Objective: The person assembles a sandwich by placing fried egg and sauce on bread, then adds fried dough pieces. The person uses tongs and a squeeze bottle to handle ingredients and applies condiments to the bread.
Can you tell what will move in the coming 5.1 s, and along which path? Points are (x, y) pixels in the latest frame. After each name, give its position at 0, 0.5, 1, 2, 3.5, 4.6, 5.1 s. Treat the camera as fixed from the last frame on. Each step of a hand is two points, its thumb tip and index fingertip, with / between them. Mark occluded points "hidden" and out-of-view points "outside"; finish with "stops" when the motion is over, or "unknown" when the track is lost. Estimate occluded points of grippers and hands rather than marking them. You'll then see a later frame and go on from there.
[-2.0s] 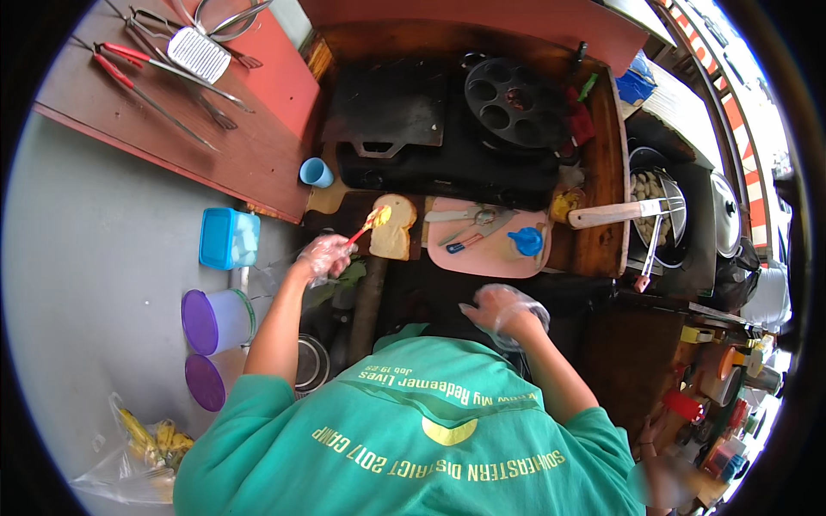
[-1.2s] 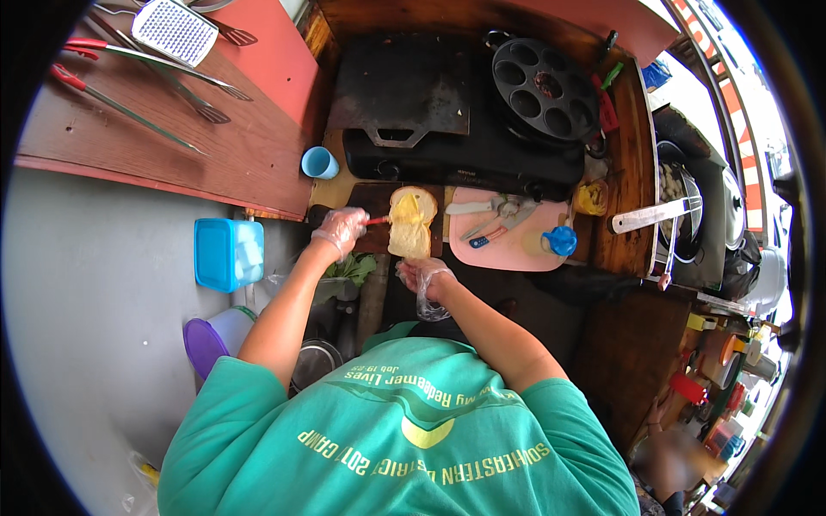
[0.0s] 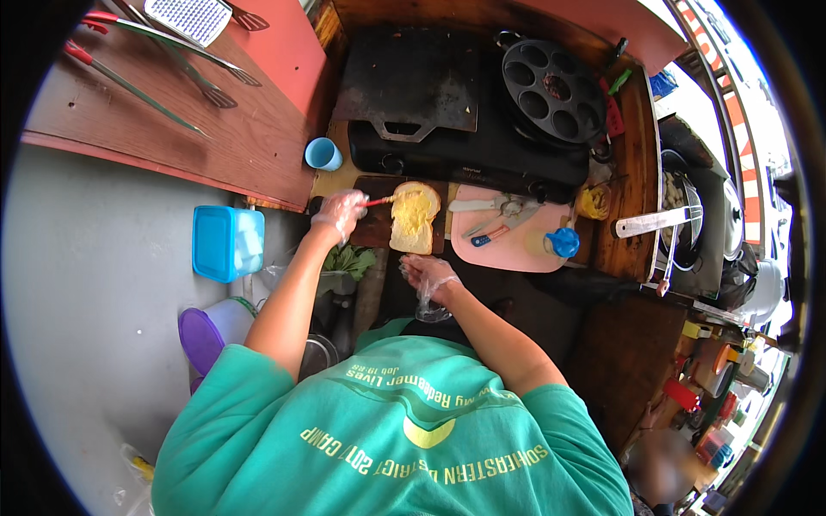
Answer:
small red-handled spatula: (383, 201) (389, 228) (385, 224) (378, 235) (466, 232) (510, 271) (519, 282)
long metal tongs with red grips: (155, 67) (155, 67) (155, 67) (155, 67) (155, 67) (333, 282) (383, 287)
left hand: (363, 206)/(361, 204) (362, 230)/(361, 225) (364, 227)/(363, 222) (353, 242)/(355, 238) (351, 184)/(338, 162) (335, 313)/(332, 305) (383, 322)/(384, 315)
right hand: (410, 258)/(408, 255) (417, 259)/(416, 258) (426, 261)/(423, 257) (458, 285)/(454, 283) (472, 281)/(465, 284) (511, 306)/(506, 311) (523, 315)/(517, 320)

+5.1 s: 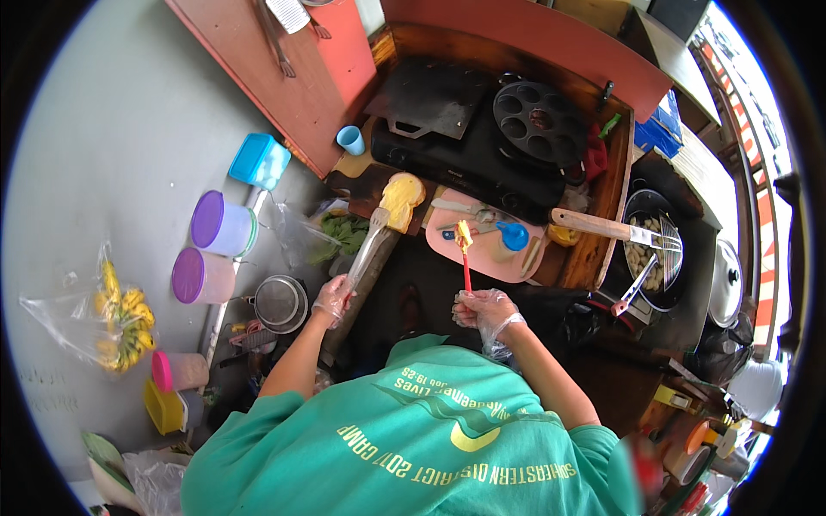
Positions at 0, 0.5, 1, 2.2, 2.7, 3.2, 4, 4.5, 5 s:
small red-handled spatula: (466, 262) (454, 242) (457, 232) (439, 213) (447, 208) (445, 232) (434, 193) (401, 85) (428, 95)
buttered sandwich: (401, 201) (399, 195) (403, 90) (424, 95) stops
long metal tongs with red grips: (363, 258) (387, 232) (380, 120) (374, 106) (343, 104) (310, 6) (253, 27) stops
left hand: (350, 280)/(354, 278) (379, 254)/(382, 249) (366, 138)/(371, 139) (353, 112)/(352, 112) (307, 153)/(307, 137) outside (425, 197)/(426, 200) (397, 94)/(394, 101) (419, 96)/(417, 99)
right hand: (463, 293)/(458, 300) (451, 276)/(448, 286) (447, 264)/(444, 272) (435, 250)/(430, 257) (439, 243)/(435, 250) (440, 264)/(435, 270) (426, 240)/(421, 246) (415, 233)/(416, 243) (472, 245)/(466, 252)

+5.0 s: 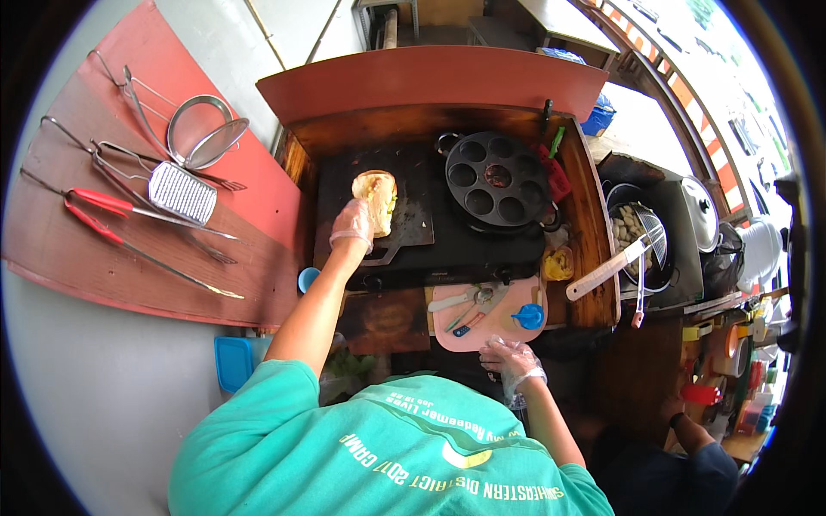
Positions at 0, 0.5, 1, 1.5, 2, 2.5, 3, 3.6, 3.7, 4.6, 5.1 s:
small red-handled spatula: (370, 200) (369, 198) (372, 219) (367, 237) (337, 241) (527, 265) hidden hidden hidden (460, 270) (362, 230)
left hand: (363, 207)/(360, 208) (363, 205)/(360, 206) (360, 236)/(360, 233) (356, 254)/(357, 250) (340, 253)/(338, 259) (516, 271)/(513, 268) (527, 253)/(524, 259) (526, 269)/(521, 262) (526, 269)/(522, 265) (450, 283)/(449, 278) (348, 248)/(347, 245)
right hand: (494, 340)/(488, 345) (506, 346)/(502, 347) (537, 350)/(533, 349) (538, 357)/(536, 357) (551, 361)/(548, 362) (571, 385)/(569, 386) (571, 430)/(566, 434) (577, 433)/(573, 439) (578, 432)/(574, 438) (569, 429)/(571, 428) (547, 398)/(544, 407)

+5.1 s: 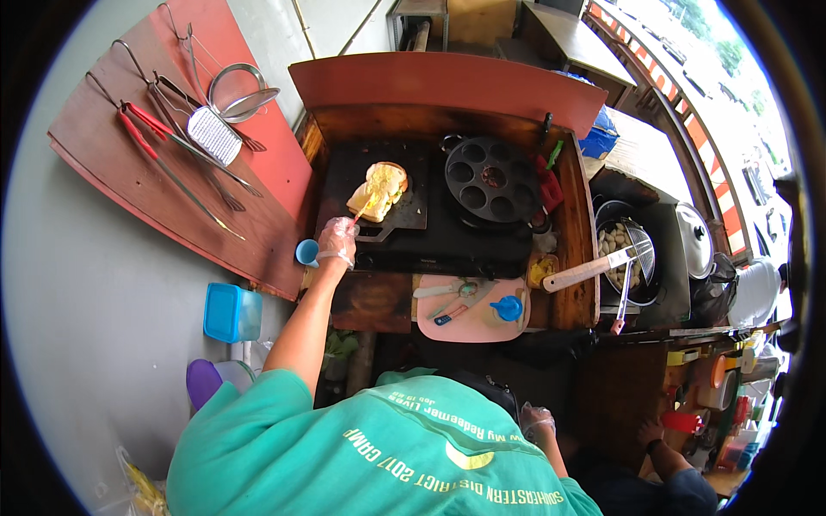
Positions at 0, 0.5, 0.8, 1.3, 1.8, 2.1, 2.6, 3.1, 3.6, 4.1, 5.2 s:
small red-handled spatula: (363, 210) (359, 199) (361, 193) (373, 197) (378, 178) (381, 176) (377, 186) (348, 216) (326, 212) (512, 261) hidden
left hand: (348, 225)/(347, 222) (349, 217)/(349, 214) (351, 215)/(352, 213) (361, 201)/(363, 200) (367, 186)/(366, 187) (369, 182)/(368, 182) (367, 189)/(365, 188) (334, 221)/(332, 214) (321, 225)/(320, 222) (502, 270)/(499, 264) (386, 335)/(384, 317)
right hand: (523, 406)/(519, 416) (500, 428)/(504, 424) (492, 415)/(492, 423) (490, 410)/(489, 422) (490, 415)/(486, 428) (488, 413)/(485, 426) (490, 412)/(489, 425) (491, 407)/(491, 420) (502, 398)/(503, 405) (528, 414)/(526, 426) (602, 322)/(595, 320)

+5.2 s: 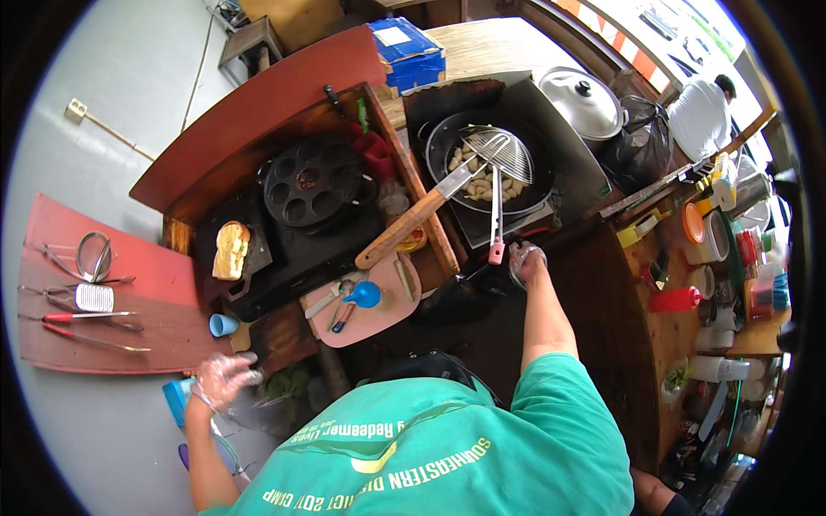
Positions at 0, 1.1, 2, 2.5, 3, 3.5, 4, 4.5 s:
wire skimmer with wooden handle: (445, 188) (446, 187) (440, 159) (438, 157) (433, 140) (428, 154) (427, 169) (435, 182)
metal tongs with pink handle: (497, 217) (497, 217) (513, 223) (531, 243) (551, 243) (543, 227) (547, 227) (544, 233)
left hand: (250, 376)/(246, 361) (401, 241)/(402, 200) (382, 184)/(387, 169) (384, 194)/(389, 182) (395, 188)/(391, 183) (398, 199)/(397, 195) (382, 210)/(380, 202) (409, 232)/(403, 223)
right hand: (525, 239)/(515, 242) (514, 238)/(509, 242) (517, 253)/(511, 266) (538, 271)/(528, 284) (557, 269)/(551, 292) (554, 250)/(545, 263) (561, 248)/(549, 259) (558, 255)/(545, 269)

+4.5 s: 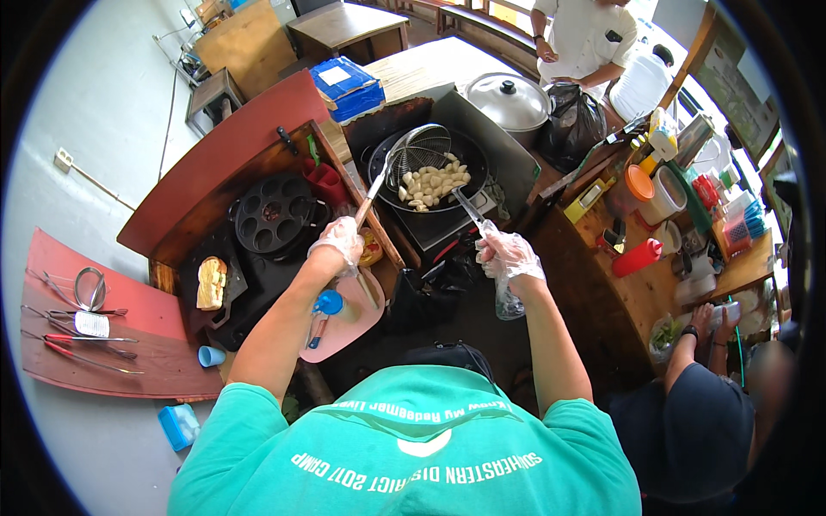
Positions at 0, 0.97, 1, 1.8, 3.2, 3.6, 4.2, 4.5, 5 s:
wire skimmer with wooden handle: (373, 192) (368, 200) (367, 198) (370, 171) (369, 176) (370, 182) (376, 203) (374, 193) (379, 180)
left hand: (357, 239)/(352, 234) (337, 255)/(335, 245) (337, 253)/(334, 243) (354, 220)/(351, 215) (343, 225)/(340, 217) (349, 226)/(345, 223) (348, 259)/(349, 243) (349, 249)/(350, 237) (356, 229)/(351, 221)
right hand: (489, 231)/(482, 248) (496, 228)/(490, 243) (496, 228)/(490, 243) (490, 226)/(481, 242) (488, 228)/(479, 242) (485, 230)/(477, 243) (483, 234)/(473, 247) (479, 241)/(470, 250) (464, 248)/(462, 262)

